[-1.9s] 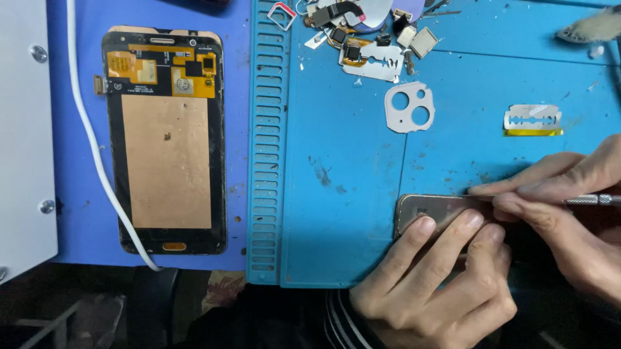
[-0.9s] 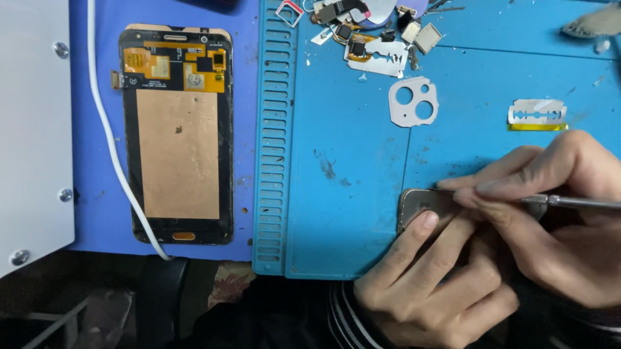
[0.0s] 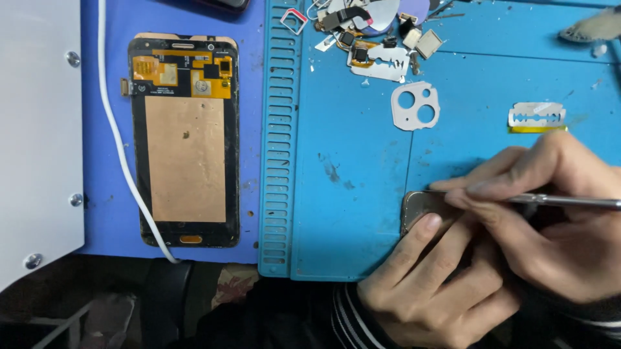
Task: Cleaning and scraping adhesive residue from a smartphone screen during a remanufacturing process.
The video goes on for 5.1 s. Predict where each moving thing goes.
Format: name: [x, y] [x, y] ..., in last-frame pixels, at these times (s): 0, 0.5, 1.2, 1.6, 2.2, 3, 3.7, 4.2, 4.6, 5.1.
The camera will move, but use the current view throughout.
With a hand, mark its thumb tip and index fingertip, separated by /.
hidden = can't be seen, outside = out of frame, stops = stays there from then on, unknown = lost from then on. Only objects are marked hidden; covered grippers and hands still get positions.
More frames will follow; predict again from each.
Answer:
notched smartphone screen with gray backing: [442, 208] [451, 210] [440, 210] [449, 211] [450, 213] [454, 214] [450, 213] [455, 217] [449, 215] [440, 213]
metal-handled scraper knife: [524, 198] [550, 196] [519, 198] [547, 196] [552, 199] [561, 201] [537, 193] [583, 204] [566, 208] [524, 200]
left hand: [507, 255]/[509, 252] [503, 244]/[497, 258] [503, 254]/[507, 253] [499, 245]/[499, 255] [503, 251]/[498, 259] [504, 246]/[503, 261] [509, 262]/[515, 260] [502, 242]/[500, 258] [500, 236]/[501, 254] [498, 258]/[499, 262]
right hand: [470, 207]/[495, 196] [487, 200]/[528, 186] [467, 208]/[495, 200] [486, 203]/[526, 188] [490, 206]/[527, 186] [492, 201]/[534, 197] [476, 204]/[506, 190] [577, 165]/[568, 154] [505, 208]/[539, 194] [472, 211]/[497, 195]

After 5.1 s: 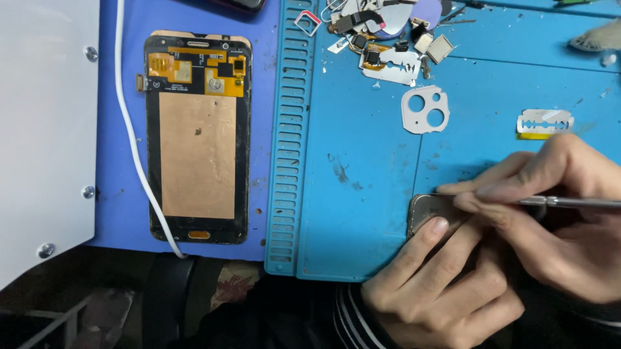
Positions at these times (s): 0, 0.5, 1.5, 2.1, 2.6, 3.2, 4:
notched smartphone screen with gray backing: [449, 211] [429, 207] [431, 207] [433, 207] [454, 209] [439, 210] [453, 214]
metal-handled scraper knife: [532, 201] [511, 201] [512, 196] [516, 196] [554, 201] [514, 201] [542, 207]
left hand: [507, 256]/[507, 260] [501, 258]/[497, 259] [503, 261]/[497, 260] [496, 252]/[494, 256] [498, 252]/[494, 260] [505, 259]/[501, 262] [506, 257]/[505, 264]
right hand: [480, 211]/[505, 196] [468, 208]/[489, 196] [464, 205]/[489, 193] [465, 207]/[493, 194] [504, 211]/[483, 194] [469, 210]/[490, 199] [489, 217]/[522, 203]

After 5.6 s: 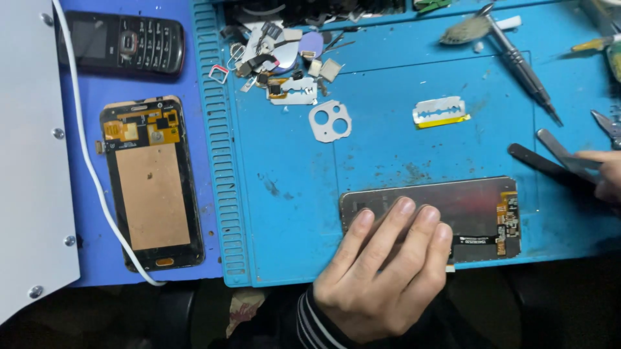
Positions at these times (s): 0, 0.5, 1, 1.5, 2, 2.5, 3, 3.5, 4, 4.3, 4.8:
notched smartphone screen with gray backing: [444, 213] [487, 244] [495, 233] [500, 260] outside [565, 328] outside [487, 297] outside [521, 341] [496, 346]
left hand: [437, 236]/[441, 230] [426, 288]/[425, 251] [452, 320]/[429, 245] [413, 309]/[455, 316] outside [509, 341]/[565, 339] outside outside/[430, 241] outside/[442, 343] outside [472, 340]/outside

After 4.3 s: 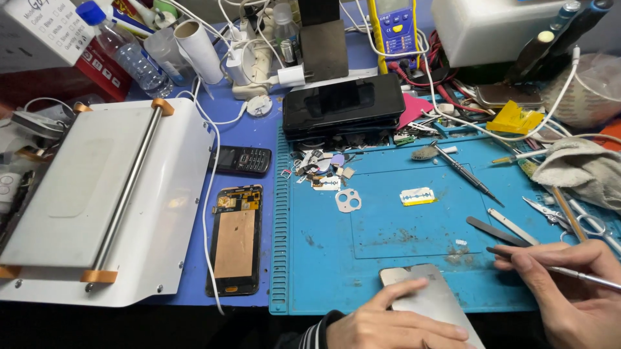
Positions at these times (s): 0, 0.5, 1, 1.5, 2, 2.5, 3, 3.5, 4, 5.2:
notched smartphone screen with gray backing: [435, 310] [424, 318] [427, 330] [416, 332] [403, 325] [398, 314] stops
metal-handled scraper knife: [559, 270] [563, 280] [546, 291] [567, 313] [561, 308] [505, 306] [469, 301] [472, 298] [475, 291] [472, 292]
left hand: outside [411, 316]/[406, 322] [416, 333]/[416, 332] [429, 322]/[439, 304] [412, 311]/[421, 299] [416, 300]/[411, 296] [415, 304]/[413, 297] [419, 304]/[413, 298] [415, 303]/[411, 296] [418, 302]/[418, 293]
right hand: [522, 261]/[546, 260] [524, 260]/[519, 264] [548, 286]/[531, 278] [566, 323]/[543, 311] [564, 307]/[549, 294] [500, 315]/[494, 293] [471, 320]/[472, 294] [472, 307]/[475, 285] [466, 294]/[466, 282] [468, 304]/[464, 279]

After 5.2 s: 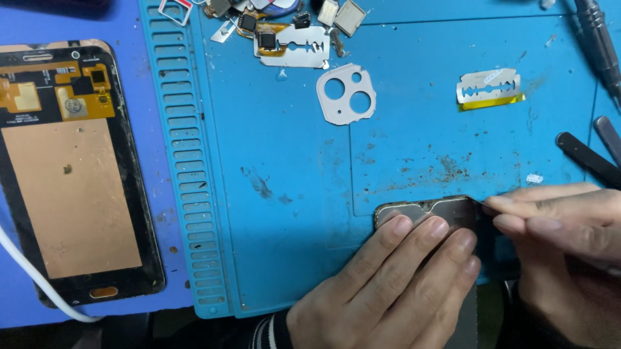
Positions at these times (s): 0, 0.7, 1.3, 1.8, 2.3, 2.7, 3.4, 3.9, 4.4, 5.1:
metal-handled scraper knife: [529, 226] [521, 222] [591, 219] [566, 215] [570, 217] stops
left hand: [457, 264]/[472, 261] [460, 272]/[469, 270] [460, 273]/[472, 266] [455, 272]/[475, 267] [455, 274]/[473, 270] [457, 277]/[476, 270] [457, 276]/[478, 272] [454, 277]/[479, 271] [457, 275]/[479, 270] [454, 280]/[478, 271]
right hand: [504, 231]/[533, 214] [499, 242]/[530, 223] [550, 206]/[542, 189] [529, 211]/[518, 203] [528, 211]/[524, 210] [528, 212]/[531, 212] [529, 211]/[524, 216] [532, 203]/[516, 213] [523, 208]/[514, 215] [526, 204]/[519, 220]

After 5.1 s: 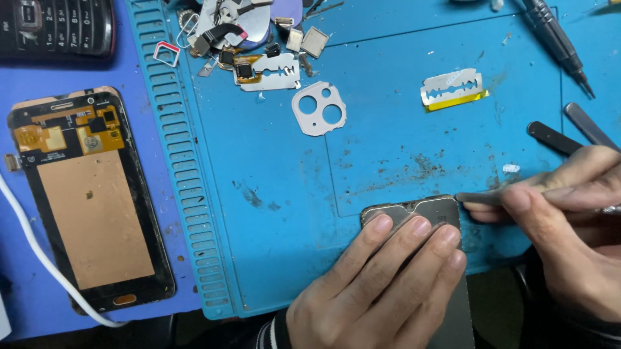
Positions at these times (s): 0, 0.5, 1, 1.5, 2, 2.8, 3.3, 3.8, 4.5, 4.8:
metal-handled scraper knife: [559, 206] [560, 209] [555, 205] [556, 203] [556, 204] [546, 201] stops
right hand: [511, 192]/[508, 209] [514, 192]/[509, 207] [514, 193]/[519, 198] [508, 187]/[509, 205] [510, 196]/[501, 198] [502, 197]/[494, 202] [502, 194]/[516, 194] [502, 190]/[488, 196] [501, 190]/[495, 200] [510, 184]/[513, 197]

